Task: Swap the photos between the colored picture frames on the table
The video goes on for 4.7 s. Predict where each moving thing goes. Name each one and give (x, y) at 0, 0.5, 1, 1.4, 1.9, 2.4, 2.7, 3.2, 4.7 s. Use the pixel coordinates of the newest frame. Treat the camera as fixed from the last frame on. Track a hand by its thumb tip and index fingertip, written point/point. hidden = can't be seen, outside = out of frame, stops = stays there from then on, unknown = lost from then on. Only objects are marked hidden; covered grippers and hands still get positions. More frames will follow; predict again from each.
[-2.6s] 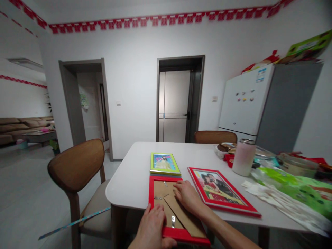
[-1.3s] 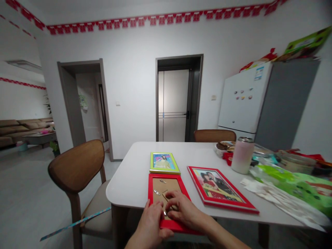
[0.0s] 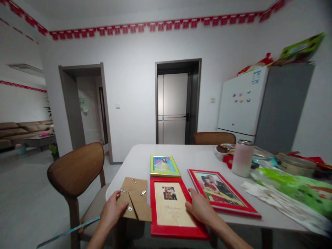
brown backing board with stand: (133, 198) (130, 198) (130, 198) (130, 198) (130, 198) (130, 198) (130, 198) (130, 198) (176, 201)
purple wedding photo with cream back: (173, 202) (173, 193) (151, 200) (152, 201) (150, 190) (178, 197) (179, 199) (177, 200) hidden
left hand: (126, 201)/(122, 191) (189, 214)/(186, 195) (137, 206)/(134, 197) (138, 214)/(138, 203) (151, 211)/(156, 192) (162, 198)/(155, 188) (166, 220)/(162, 200) (149, 226)/(147, 199) (177, 227)/(177, 212)
right hand: (190, 202)/(188, 190) (187, 191)/(187, 177) (195, 199)/(191, 192) (189, 201)/(186, 194) (159, 187)/(154, 183) (185, 191)/(179, 185) (186, 191)/(179, 189) (181, 189)/(182, 191) (191, 218)/(185, 209)

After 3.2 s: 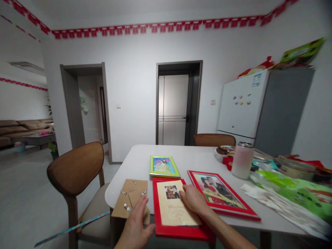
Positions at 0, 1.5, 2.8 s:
red picture frame: (177, 205) (175, 204) (221, 186)
brown backing board with stand: (131, 198) (176, 202) (173, 201)
left hand: (149, 226)/(147, 199) (176, 227)/(177, 213) (175, 245)/(171, 221)
right hand: (181, 190)/(182, 192) (190, 219)/(184, 210) (167, 201)/(163, 206)

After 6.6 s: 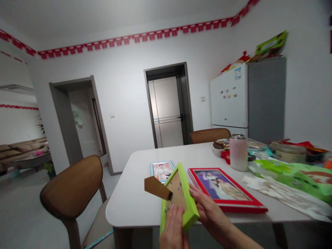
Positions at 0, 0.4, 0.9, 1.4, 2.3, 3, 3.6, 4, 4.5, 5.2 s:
lime green picture frame: (178, 200) (179, 210) (175, 212) (174, 210) (174, 210) (174, 210) (174, 210) (174, 210) (174, 210) (182, 202)
brown backing board with stand: (175, 199) (177, 208) (174, 211) (173, 209) (173, 209) (173, 206) (160, 199) (142, 203) (135, 211) (127, 214)
blue photo of woman in pale gown: hidden hidden hidden hidden hidden hidden hidden (175, 207) (175, 207) (168, 190)
left hand: (182, 231)/(183, 211) outside/(184, 230) outside/(173, 237) outside/(172, 231) outside/(172, 235) (173, 246)/(171, 232) (157, 202)/(154, 198) (133, 202)/(134, 204) (122, 213)/(119, 202) (173, 206)/(173, 190)
right hand: (191, 190)/(181, 181) (191, 206)/(184, 200) (187, 206)/(183, 204) (182, 199)/(180, 202) (164, 188)/(166, 193) (173, 205)/(173, 199) (164, 203)/(165, 203) (183, 202)/(182, 196) (192, 205)/(189, 194) (189, 194)/(185, 180)

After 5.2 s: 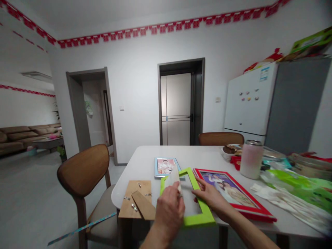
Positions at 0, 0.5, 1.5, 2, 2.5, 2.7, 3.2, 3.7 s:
lime green picture frame: (186, 196) (181, 203) stops
blue photo of woman in pale gown: (173, 184) (156, 199) (157, 198) (163, 183) (184, 199) (182, 197) (179, 200) (178, 200)
left hand: (178, 198)/(179, 184) (140, 209)/(138, 198) (155, 220)/(158, 201) (158, 190)/(158, 182) (170, 216)/(168, 200) (170, 220)/(169, 202) (140, 223)/(140, 199) (127, 216)/(131, 199)
right hand: (193, 190)/(190, 177) (198, 202)/(196, 203) (167, 198)/(163, 189) (174, 184)/(169, 184) (193, 190)/(186, 189) (190, 188)/(185, 190) (175, 194)/(174, 187) (167, 191)/(169, 186)

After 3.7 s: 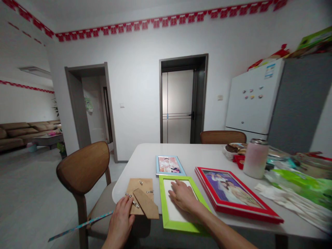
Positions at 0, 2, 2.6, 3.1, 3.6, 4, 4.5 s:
brown backing board with stand: (139, 196) (182, 202) (181, 200) (180, 200) (180, 200) (180, 200) (182, 203)
left hand: (128, 216)/(132, 198) (181, 234)/(176, 211) (181, 233)/(175, 210) (179, 234)/(174, 210) (180, 235)/(174, 209) (178, 237)/(175, 210) (178, 239)/(174, 213)
right hand: (170, 191)/(171, 186) (191, 194)/(189, 198) (192, 195)/(192, 201) (183, 211)/(180, 216) (189, 225)/(185, 228) (170, 203)/(168, 205) (175, 186)/(174, 187)

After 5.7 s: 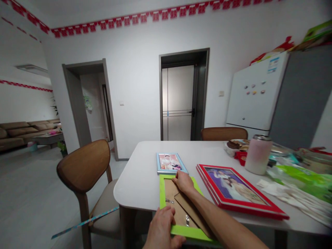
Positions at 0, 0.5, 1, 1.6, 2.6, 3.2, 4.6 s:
lime green picture frame: (185, 205) (187, 201) (232, 173) (231, 183) (235, 185) stops
blue photo of woman in pale gown: hidden hidden (232, 172) (231, 181) (234, 183) stops
light blue picture frame: (171, 163) (171, 163) (171, 163) (171, 163) (172, 167) (176, 180) (177, 198)
left hand: (180, 244)/(177, 214) (193, 237)/(195, 211) (215, 181)/(201, 167) (203, 190)/(195, 177) (173, 198)/(169, 183) (183, 197)/(182, 183) (171, 228)/(169, 217)
right hand: (175, 177)/(176, 178) (203, 185)/(199, 186) unknown

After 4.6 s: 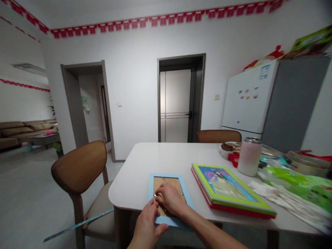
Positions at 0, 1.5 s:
right hand: (159, 195)/(156, 196) (180, 186)/(176, 187)

